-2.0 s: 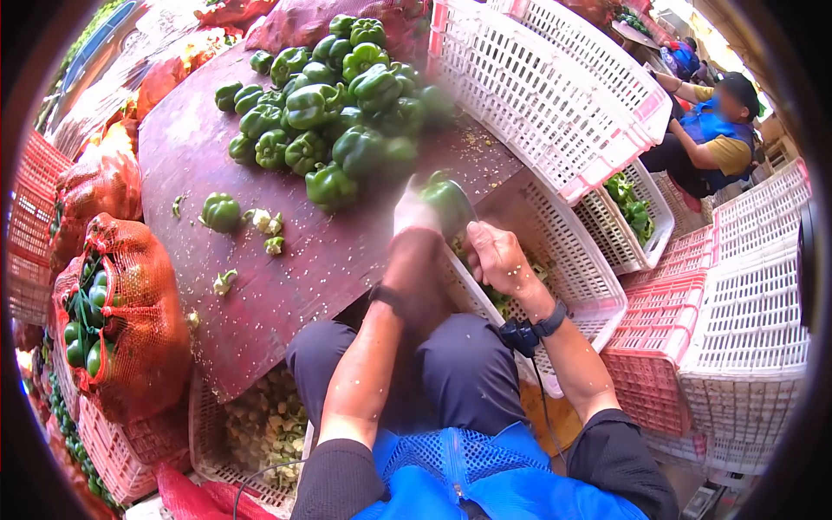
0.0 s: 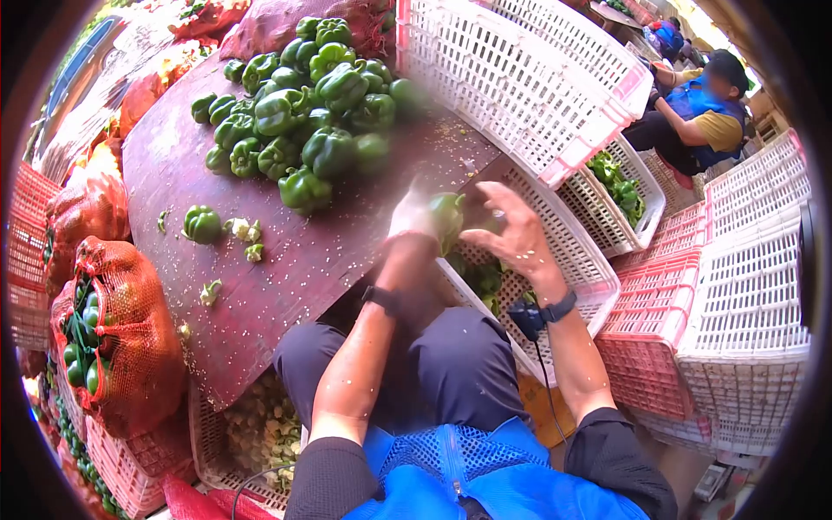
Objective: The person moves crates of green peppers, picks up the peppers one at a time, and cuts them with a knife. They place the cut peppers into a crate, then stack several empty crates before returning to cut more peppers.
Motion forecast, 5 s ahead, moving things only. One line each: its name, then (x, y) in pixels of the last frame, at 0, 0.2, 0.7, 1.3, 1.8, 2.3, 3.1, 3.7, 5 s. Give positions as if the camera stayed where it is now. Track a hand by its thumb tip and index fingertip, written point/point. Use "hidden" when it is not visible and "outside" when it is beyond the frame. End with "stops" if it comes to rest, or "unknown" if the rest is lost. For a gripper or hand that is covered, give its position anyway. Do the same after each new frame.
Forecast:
curved knife: hidden (461, 205) (487, 183) (418, 154) (350, 132) (396, 202) (391, 198) (405, 162) (517, 201)
green bell pepper: (330, 151) (330, 151) (330, 151) (330, 151) (339, 146) (403, 216) (385, 183) (402, 190) (414, 204)
left hand: (441, 197)/(439, 196) (450, 214)/(435, 189) (436, 225)/(429, 222) (169, 220)/(184, 205) (257, 182)/(251, 178) (385, 185)/(414, 174) (369, 200)/(374, 175) (368, 163)/(377, 151) (392, 175)/(413, 181)
right hand: (470, 232)/(489, 186) (451, 228)/(452, 208) (462, 206)/(476, 197) (321, 197)/(317, 150) (338, 170)/(329, 113) (419, 233)/(370, 189) (397, 214)/(413, 224) (409, 202)/(411, 161) (491, 217)/(504, 184)

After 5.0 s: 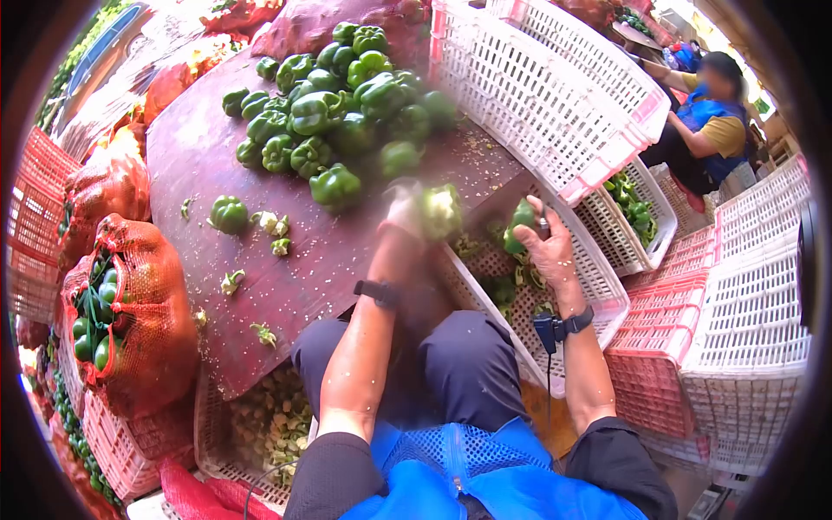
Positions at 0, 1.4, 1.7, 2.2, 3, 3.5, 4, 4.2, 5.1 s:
curved knife: (539, 214) (517, 208) (425, 146) (429, 168) (434, 212) (450, 170) (453, 179) (460, 176) hidden
green bell pepper: (439, 212) (491, 208) hidden hidden hidden hidden hidden hidden hidden
green bell pepper: (399, 159) (399, 159) (399, 159) (410, 186) (414, 200) (436, 202) (436, 204) (441, 209) (453, 229)
left hand: (423, 183)/(442, 190) (474, 201)/(466, 190) (325, 186)/(318, 183) (371, 186)/(369, 168) (386, 182)/(400, 176) (411, 174)/(421, 168) (429, 200)/(420, 177) (433, 196)/(426, 181) (461, 212)/(459, 214)
right hand: (515, 228)/(528, 198) (501, 212)/(505, 187) (408, 179)/(426, 162) (423, 208)/(424, 167) (433, 224)/(447, 236) (442, 206)/(444, 178) (438, 225)/(439, 198) (445, 224)/(441, 202) (463, 243)/(456, 211)

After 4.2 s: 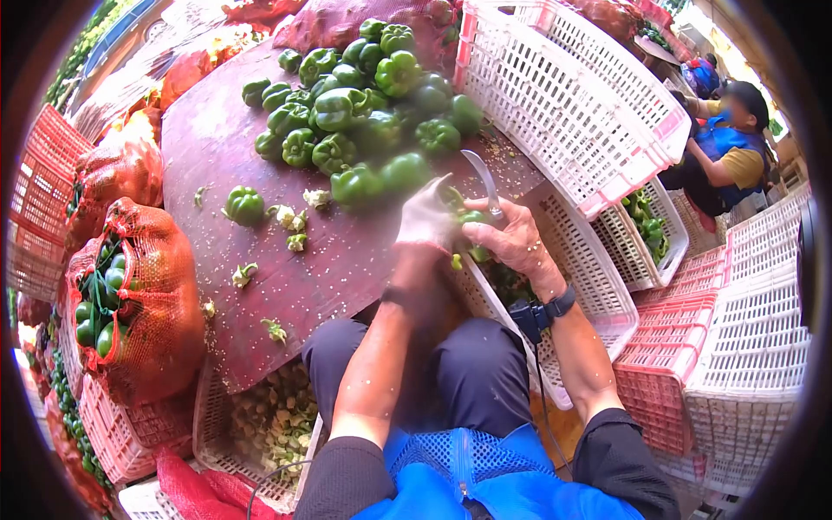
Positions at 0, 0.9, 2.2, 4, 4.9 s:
curved knife: (487, 183) hidden (460, 178) (508, 197) (543, 185)
green bell pepper: (465, 216) (474, 236) hidden hidden hidden
green bell pepper: (404, 173) (404, 173) (407, 174) (439, 197) (461, 215)
left hand: (457, 201)/(451, 186) (482, 219)/(480, 221) (421, 186)/(417, 185) (448, 195)/(440, 202) (426, 183)/(439, 194)
right hand: (470, 231)/(466, 209) (485, 251)/(481, 219) (450, 221)/(450, 188) (499, 223)/(494, 213) (505, 214)/(500, 192)

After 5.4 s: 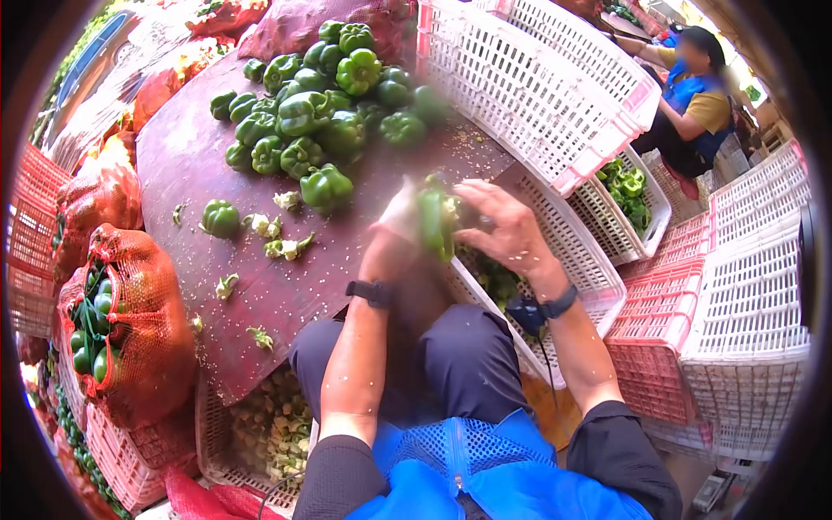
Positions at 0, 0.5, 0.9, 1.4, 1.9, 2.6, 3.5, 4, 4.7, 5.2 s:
curved knife: (479, 183) (452, 199) (474, 195) (424, 194) (415, 178) (400, 154) (404, 196) (400, 161) (418, 153) (467, 162)
green bell pepper: (437, 218) (445, 221) (461, 222) (411, 195) hidden hidden hidden hidden hidden hidden
green bell pepper: (325, 188) (325, 188) (325, 188) (325, 188) (318, 187) (377, 188) (372, 190) (393, 195) (417, 194) (429, 196)
left hand: (418, 182)/(440, 202) (426, 192)/(440, 207) (456, 228)/(449, 222) (417, 190)/(401, 177) (273, 199)/(260, 189) (334, 163)/(362, 158) (318, 163)/(349, 158) (353, 172)/(376, 168) (415, 194)/(409, 186) (377, 156)/(403, 166)
right hand: (465, 231)/(469, 186) (448, 210)/(447, 191) (461, 194)/(467, 177) (423, 211)/(417, 181) (323, 200)/(323, 164) (390, 207)/(378, 159) (406, 222)/(414, 242) (398, 191)/(385, 164) (416, 205)/(403, 177) (452, 211)/(440, 191)

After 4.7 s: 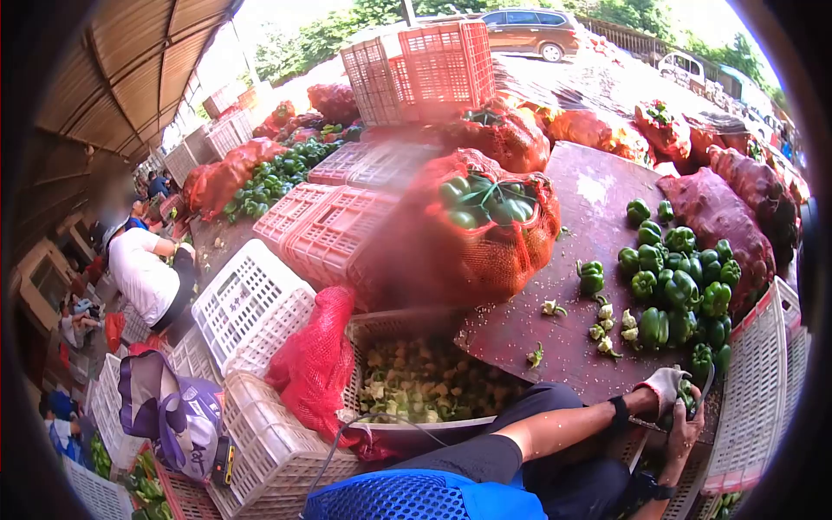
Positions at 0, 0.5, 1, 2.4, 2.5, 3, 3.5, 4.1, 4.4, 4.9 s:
curved knife: (707, 382) (720, 408) (709, 459) (721, 399) (699, 367) (705, 368) (711, 368) (692, 387) (698, 386) (707, 384)
green bell pepper: (679, 400) (684, 409) (660, 413) hidden hidden hidden hidden hidden hidden hidden
green bell pepper: (654, 326) (654, 326) (654, 326) (654, 326) (654, 326) (652, 320) (682, 399) (673, 374) (671, 363) (684, 384)
left hand: (679, 399)/(681, 392) (688, 361)/(691, 380) (664, 400)/(674, 401) (683, 377)/(685, 370) (656, 315)/(663, 312) (627, 293)/(633, 296) (692, 384)/(691, 379) (673, 386)/(683, 375) (669, 356)/(689, 351) (683, 383)/(684, 375)
right hand: (681, 404)/(690, 385) (695, 422)/(699, 409) (685, 465)/(707, 457) (695, 411)/(700, 406) (676, 386)/(682, 377) (649, 332)/(672, 323) (703, 380)/(693, 392) (689, 397)/(669, 412) (691, 415)/(678, 420) (682, 389)/(699, 375)

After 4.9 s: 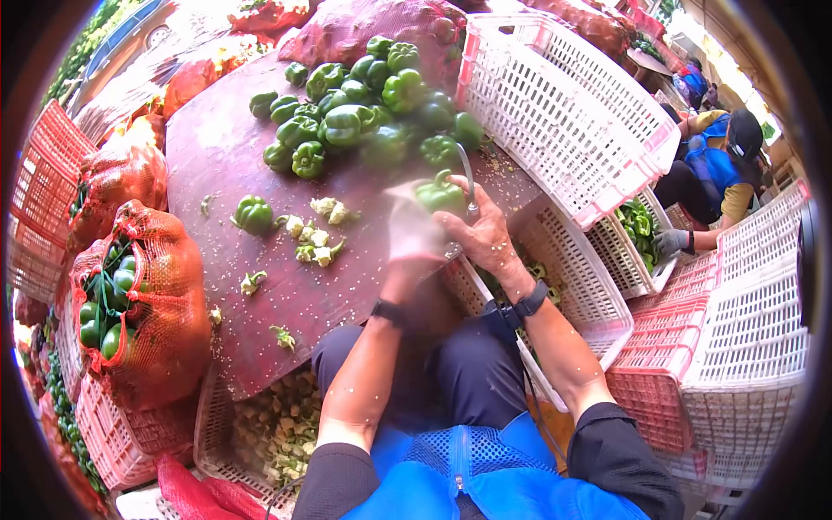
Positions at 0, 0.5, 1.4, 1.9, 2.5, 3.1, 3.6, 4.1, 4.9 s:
curved knife: (468, 179) (481, 178) (529, 242) (484, 207) (464, 198) (466, 151) (473, 179) (449, 233) (460, 186)
green bell pepper: (442, 198) (445, 215) (471, 230) (470, 231) (449, 219) hidden hidden hidden hidden
green bell pepper: (439, 152) (439, 152) (439, 152) (439, 152) (439, 152) (435, 170) (412, 196) (414, 194) (439, 206)
left hand: (438, 203)/(431, 194) (444, 215)/(442, 208) (470, 218)/(472, 219) (468, 235)/(462, 235) (440, 202)/(440, 200) (395, 187)/(394, 169) (410, 171)/(409, 169) (373, 169)/(417, 171) (440, 213)/(435, 200)
right hand: (439, 217)/(447, 180) (454, 211)/(449, 192) (507, 249)/(517, 211) (478, 227)/(477, 213) (458, 222)/(457, 186) (448, 167)/(447, 176) (468, 202)/(453, 211) (462, 236)/(459, 267) (442, 219)/(445, 192)

